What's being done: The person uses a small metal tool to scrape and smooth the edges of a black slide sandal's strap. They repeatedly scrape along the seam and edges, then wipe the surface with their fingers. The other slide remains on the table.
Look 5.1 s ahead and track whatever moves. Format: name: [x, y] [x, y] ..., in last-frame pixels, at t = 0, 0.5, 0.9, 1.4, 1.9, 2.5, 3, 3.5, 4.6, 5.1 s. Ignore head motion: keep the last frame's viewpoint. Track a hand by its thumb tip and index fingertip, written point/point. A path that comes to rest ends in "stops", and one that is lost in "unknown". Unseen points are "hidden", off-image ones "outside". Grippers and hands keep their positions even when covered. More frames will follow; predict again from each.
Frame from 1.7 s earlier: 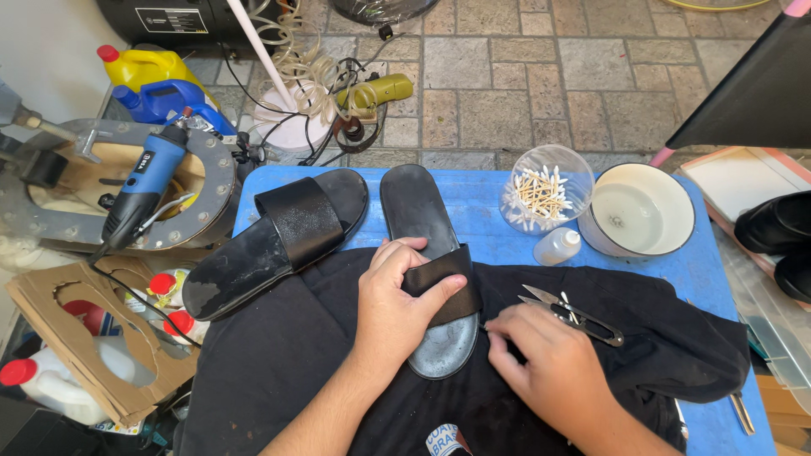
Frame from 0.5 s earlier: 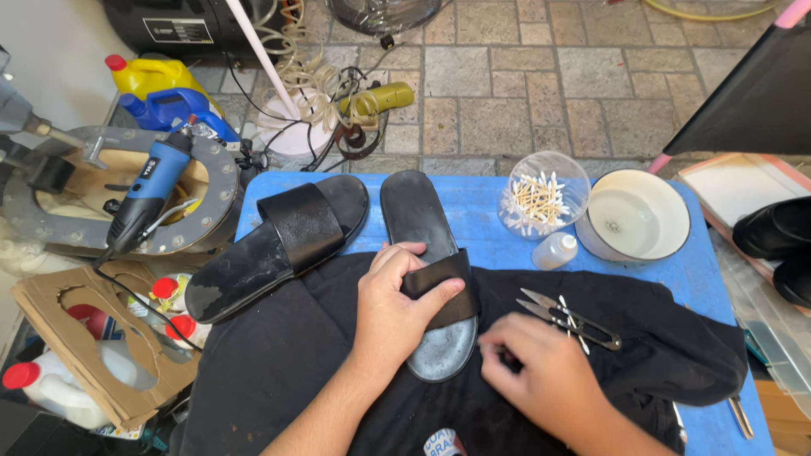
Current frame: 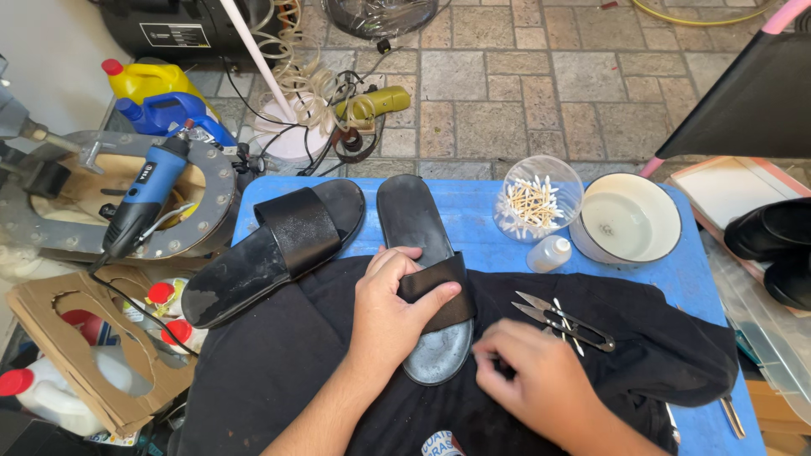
black slide sandal: [427, 279] [430, 282] [409, 302] [430, 333] [428, 316] stops
small metal scraper with wooden handle: [483, 352] [494, 361] [531, 316] [535, 326] [539, 302] [532, 303] [533, 308] [539, 309] [536, 309] [556, 318]
left hand: [453, 287]/[417, 284] [458, 289]/[414, 286] [451, 302]/[432, 308] [459, 419]/[483, 299] [472, 373]/[473, 286] [474, 360]/[468, 286] [475, 358]/[468, 285] [475, 356]/[467, 283] [473, 359]/[466, 282] [461, 379]/[469, 279]
right hand: [484, 358]/[486, 348] [489, 360]/[492, 349] [530, 327]/[529, 312] [536, 337]/[536, 323] [540, 310]/[537, 298] [533, 305]/[532, 296] [535, 311]/[534, 302] [541, 315]/[538, 308] [539, 314]/[538, 308] [554, 333]/[549, 317]

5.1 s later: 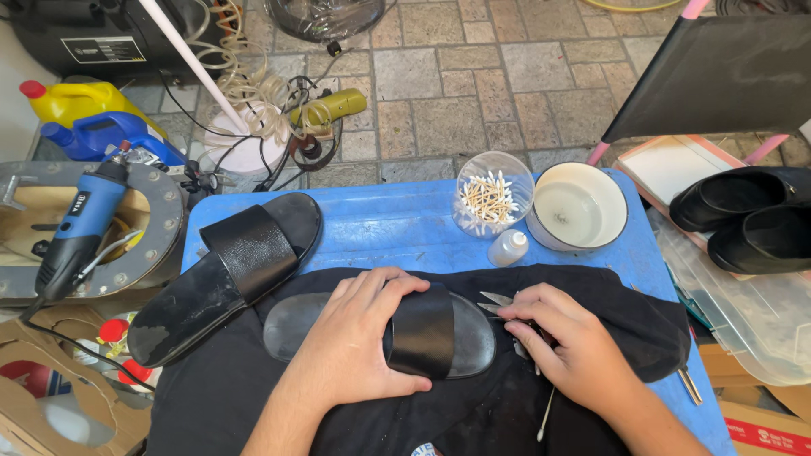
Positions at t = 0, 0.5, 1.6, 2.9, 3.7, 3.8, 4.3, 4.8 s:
black slide sandal: [384, 332] [386, 335] [386, 335] [385, 334] [385, 334] [386, 333] [384, 333] [374, 345]
small metal scraper with wooden handle: [513, 318] [509, 328] [510, 334] [512, 327] [512, 329] [516, 335] [512, 327] [504, 320]
left hand: [423, 390]/[423, 289] [424, 391]/[423, 291] [425, 391]/[423, 292] [425, 391]/[422, 291] [424, 391]/[422, 290] [425, 391]/[422, 290] [423, 388]/[422, 290] [415, 393]/[400, 291]

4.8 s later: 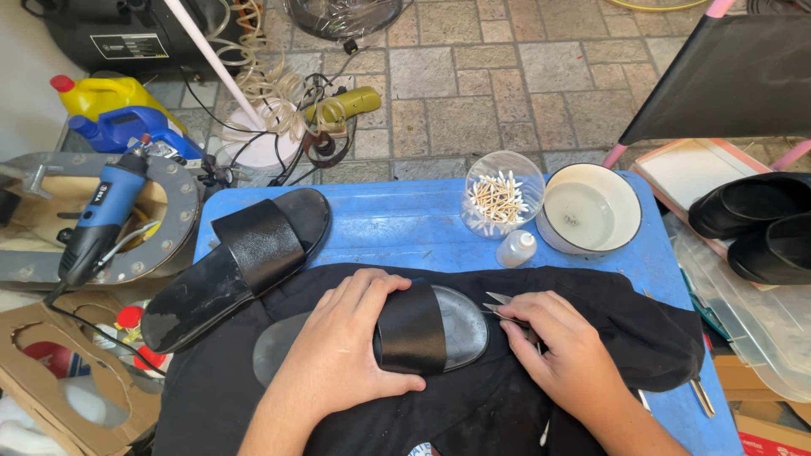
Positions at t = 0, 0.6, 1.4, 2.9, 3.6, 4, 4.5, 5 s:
small metal scraper with wooden handle: [508, 317] [504, 322] [500, 325] [503, 335] [503, 348] [500, 335] [496, 326] [509, 349]
left hand: [416, 386]/[403, 284] [414, 384]/[399, 282] [412, 386]/[398, 288] [412, 386]/[399, 287] [414, 386]/[398, 286] [413, 387]/[399, 286] [422, 407]/[415, 305] [425, 391]/[413, 306]
right hand: [506, 330]/[507, 310] [502, 334]/[501, 318] [498, 338]/[498, 324] [501, 345]/[503, 334] [500, 351]/[501, 338] [500, 345]/[502, 332] [503, 341]/[500, 325] [510, 355]/[506, 344]

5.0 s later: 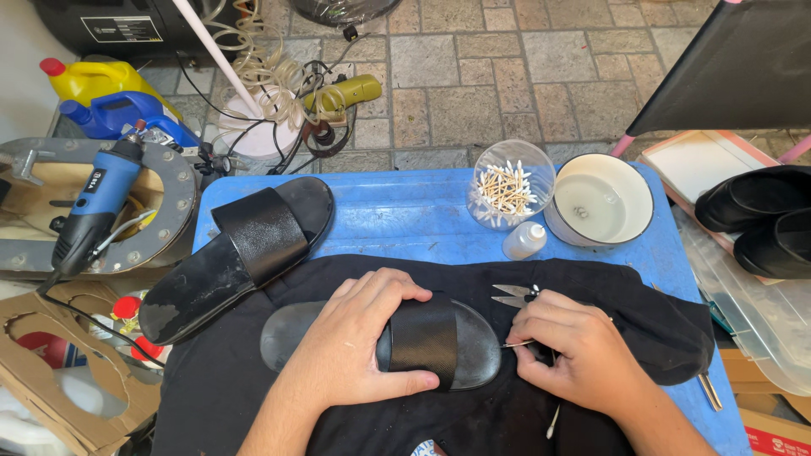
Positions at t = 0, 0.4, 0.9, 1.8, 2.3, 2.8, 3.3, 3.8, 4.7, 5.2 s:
black slide sandal: [384, 342] [385, 341] [364, 308] [376, 303] [379, 305] [380, 303] [382, 305] [386, 308] [390, 322] [393, 319]
small metal scraper with wooden handle: [522, 343] [521, 341] [526, 351] [568, 334] stops
left hand: [435, 385]/[422, 299] [435, 384]/[423, 298] [409, 351]/[380, 256] [430, 343]/[403, 264] [432, 347]/[403, 260] [431, 346]/[400, 257] [433, 349]/[405, 258] [426, 353]/[404, 260] [368, 325]/[370, 277] [355, 305]/[367, 273]
right hand: [519, 350]/[515, 339] [519, 346]/[517, 335] [533, 362]/[534, 350] [460, 314]/[467, 251] [460, 314]/[460, 258] [461, 305]/[461, 258] [458, 308]/[461, 262] [462, 290]/[453, 259] [475, 292]/[463, 259] [470, 296]/[464, 256]

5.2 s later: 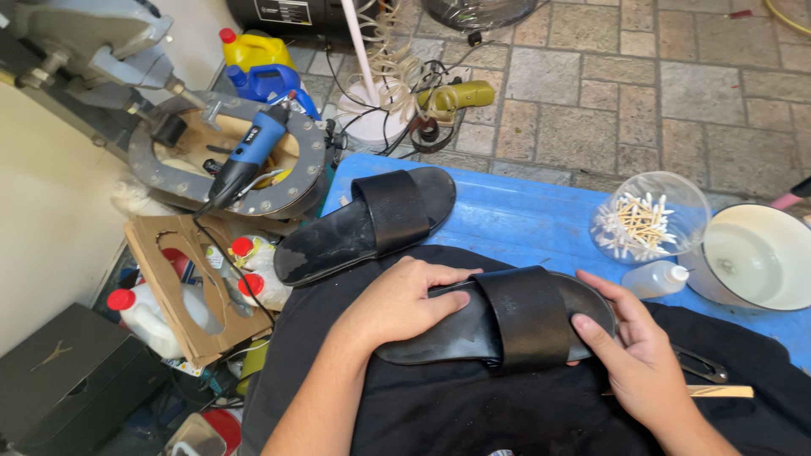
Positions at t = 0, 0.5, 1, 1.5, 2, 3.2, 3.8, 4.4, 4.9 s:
left hand: [467, 301]/[480, 273] [469, 297]/[475, 278] [471, 293]/[472, 285] [453, 332]/[454, 302] [480, 372]/[488, 335] [440, 317]/[438, 304] [447, 295]/[447, 294] [447, 294]/[442, 286] [446, 302]/[450, 287]
right hand: [579, 321]/[577, 278] [579, 321]/[578, 288] [574, 321]/[572, 293] [576, 321]/[571, 289] [579, 321]/[571, 290] [576, 318]/[571, 288] [575, 317]/[569, 289] [574, 318]/[568, 288] [581, 321]/[579, 278]

